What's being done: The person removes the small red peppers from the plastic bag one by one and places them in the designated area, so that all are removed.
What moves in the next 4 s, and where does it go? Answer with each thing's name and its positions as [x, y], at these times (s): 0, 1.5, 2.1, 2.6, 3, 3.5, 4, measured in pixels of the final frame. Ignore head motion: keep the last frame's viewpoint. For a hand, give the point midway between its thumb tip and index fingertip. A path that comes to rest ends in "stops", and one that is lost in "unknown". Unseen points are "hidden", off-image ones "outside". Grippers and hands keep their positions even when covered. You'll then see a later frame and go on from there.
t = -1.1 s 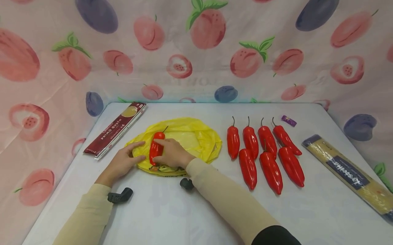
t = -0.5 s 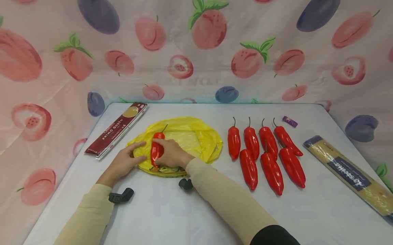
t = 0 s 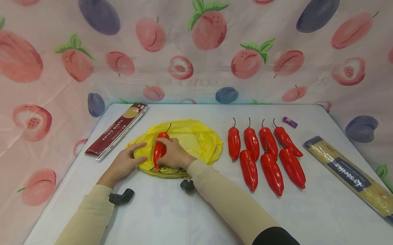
red pepper: [160, 150] [182, 144] [208, 151] [220, 164] [224, 174] [224, 178] [229, 178]
left hand: [148, 150] [148, 149] [148, 145] [149, 143] [149, 142] unknown
right hand: [158, 150] [177, 142] [204, 150] [216, 163] [220, 171] [223, 174] [224, 176]

